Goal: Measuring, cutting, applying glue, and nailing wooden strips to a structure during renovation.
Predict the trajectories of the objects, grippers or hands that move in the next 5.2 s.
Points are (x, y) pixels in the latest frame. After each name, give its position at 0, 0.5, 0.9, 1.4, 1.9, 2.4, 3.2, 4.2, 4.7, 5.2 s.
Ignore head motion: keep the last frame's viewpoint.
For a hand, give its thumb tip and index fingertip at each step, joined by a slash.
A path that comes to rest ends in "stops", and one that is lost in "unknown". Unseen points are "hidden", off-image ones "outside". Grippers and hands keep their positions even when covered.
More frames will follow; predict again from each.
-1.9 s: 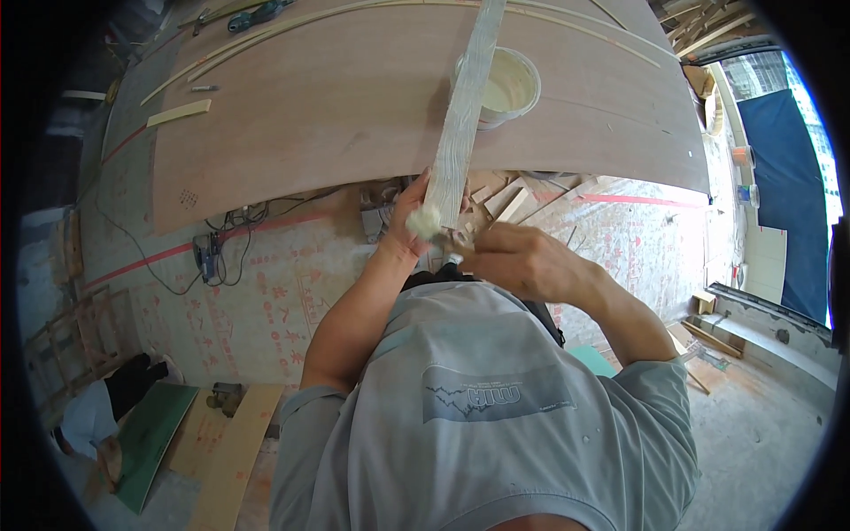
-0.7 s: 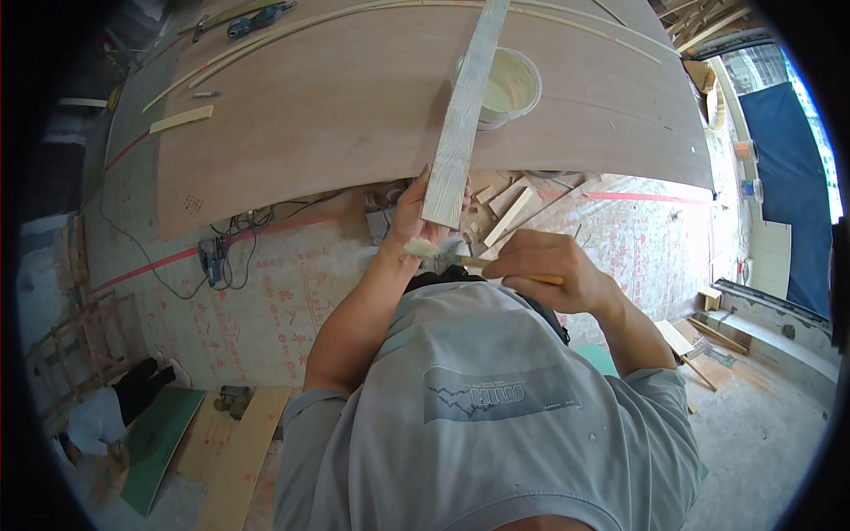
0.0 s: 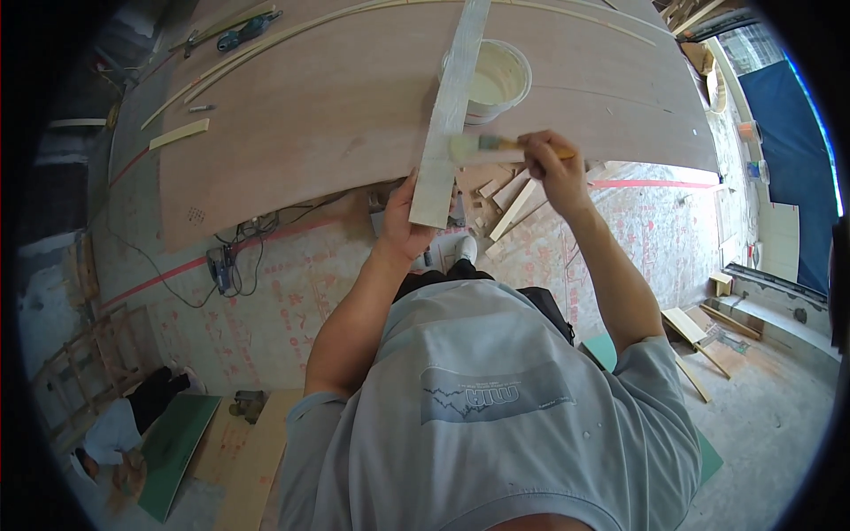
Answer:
flat plywood strip: (450, 112) (449, 115) (450, 112) (451, 113) (446, 110) (445, 105) (396, 172) (389, 182) (389, 177) (379, 179)
glue brush with yellow handle: (509, 146) (492, 212) (492, 171) (464, 221) (494, 229) (483, 167) (473, 68) (497, 47) (520, 12) (484, 76)
left hand: (411, 171)/(444, 169) (414, 170)/(448, 163) (417, 164)/(450, 159) (420, 163)/(451, 159) (413, 166)/(446, 160) (403, 172)/(434, 170) (331, 283)/(364, 268) (318, 303)/(349, 288) (317, 302)/(350, 289) (308, 308)/(336, 293)
right hand: (533, 143)/(520, 146) (515, 213)/(506, 214) (507, 188)/(498, 180) (494, 239)/(478, 229) (533, 234)/(517, 232) (507, 154)/(492, 156) (490, 56)/(481, 64) (518, 33)/(511, 37) (524, 15)/(515, 19) (484, 72)/(487, 75)

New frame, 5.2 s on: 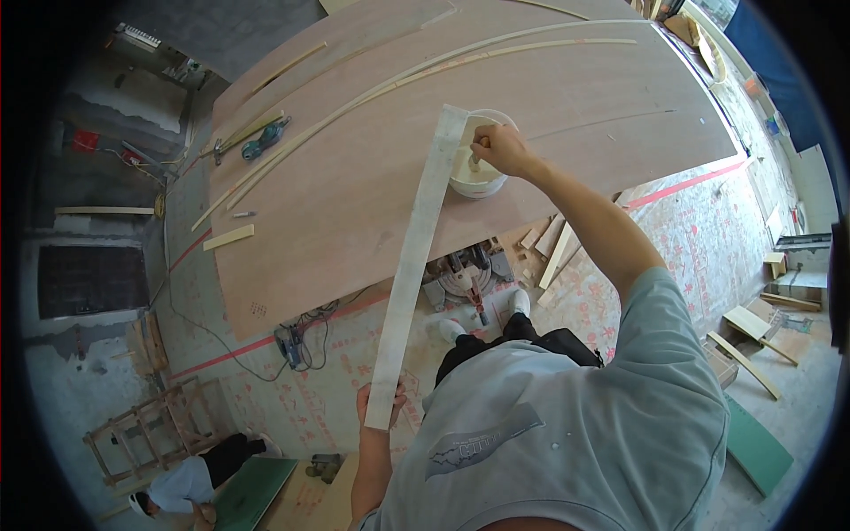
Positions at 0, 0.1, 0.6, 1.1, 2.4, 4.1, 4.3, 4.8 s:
flat plywood strip: (412, 265) (411, 267) (407, 265) (406, 260) (395, 251) (386, 258) (386, 257) (395, 257)
glue brush with yellow handle: (478, 150) (478, 152) (515, 144) (525, 139) (498, 131) (495, 142) (501, 167) (535, 153)
left hand: (365, 385)/(389, 371) (364, 386)/(388, 372) (365, 384)/(386, 370) (376, 377)/(390, 364) (370, 370)/(379, 354) stops
right hand: (476, 146)/(481, 148) (478, 144)/(483, 145) (545, 138)/(539, 149) (549, 137)/(541, 137) (514, 138)/(506, 141) (507, 150)/(491, 143) (517, 174)/(500, 169) (541, 154)/(541, 157)

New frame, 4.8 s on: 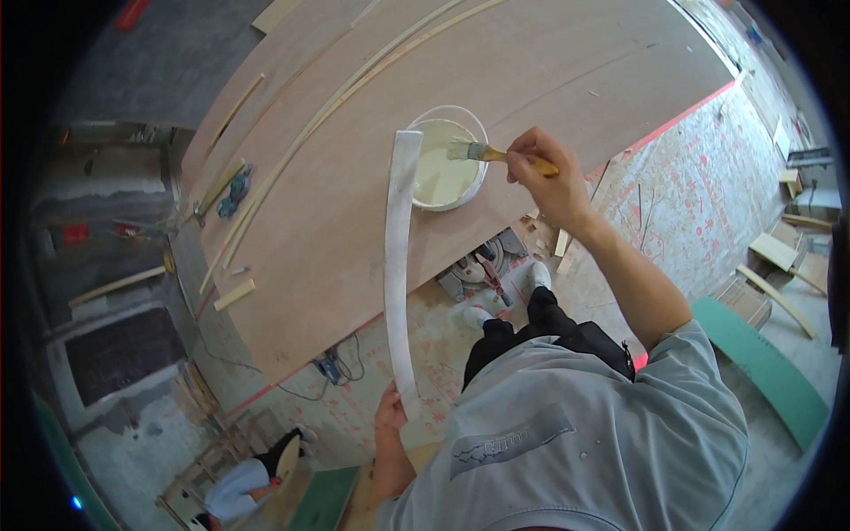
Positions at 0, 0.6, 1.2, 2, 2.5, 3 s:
flat plywood strip: (396, 273) (415, 264) (445, 264) (804, 325) hidden hidden
glue brush with yellow handle: (501, 157) (473, 167) (473, 167) (473, 167) (473, 167) hidden
left hand: (398, 394)/(407, 377) (400, 394)/(418, 379) (415, 385)/(439, 372) (752, 258)/(750, 247) (817, 223)/(817, 231) unknown
right hand: (509, 154)/(511, 155) (486, 180)/(504, 160) (511, 239)/(443, 238) (828, 344)/(829, 325) unknown

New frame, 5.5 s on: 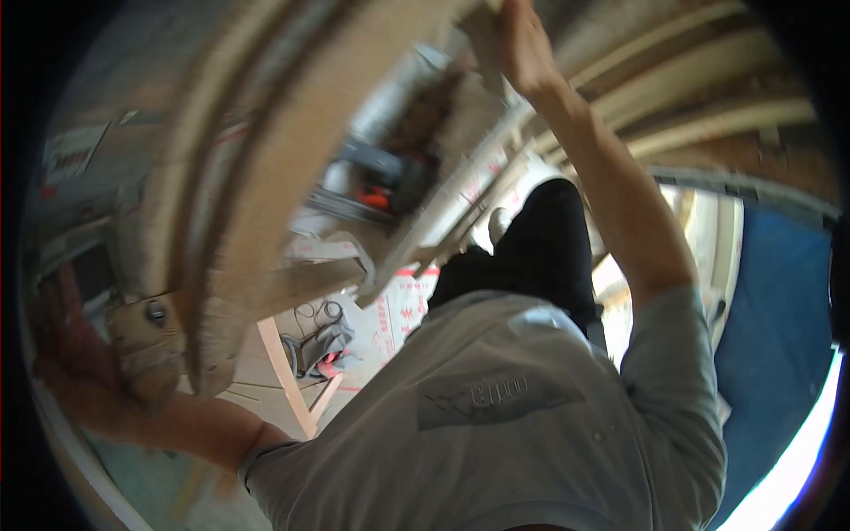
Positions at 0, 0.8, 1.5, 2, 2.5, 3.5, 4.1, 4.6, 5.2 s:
flat plywood strip: (486, 40) (163, 452) (228, 440) (235, 444) (171, 412) (161, 369) hidden (45, 334) hidden
pneumatic nail gun: (376, 177) (376, 177) (376, 177) (366, 146) outside outside outside hidden hidden
right hand: outside/(456, 2) outside (366, 194)/(366, 193) (376, 101)/(370, 109) outside outside outside unknown

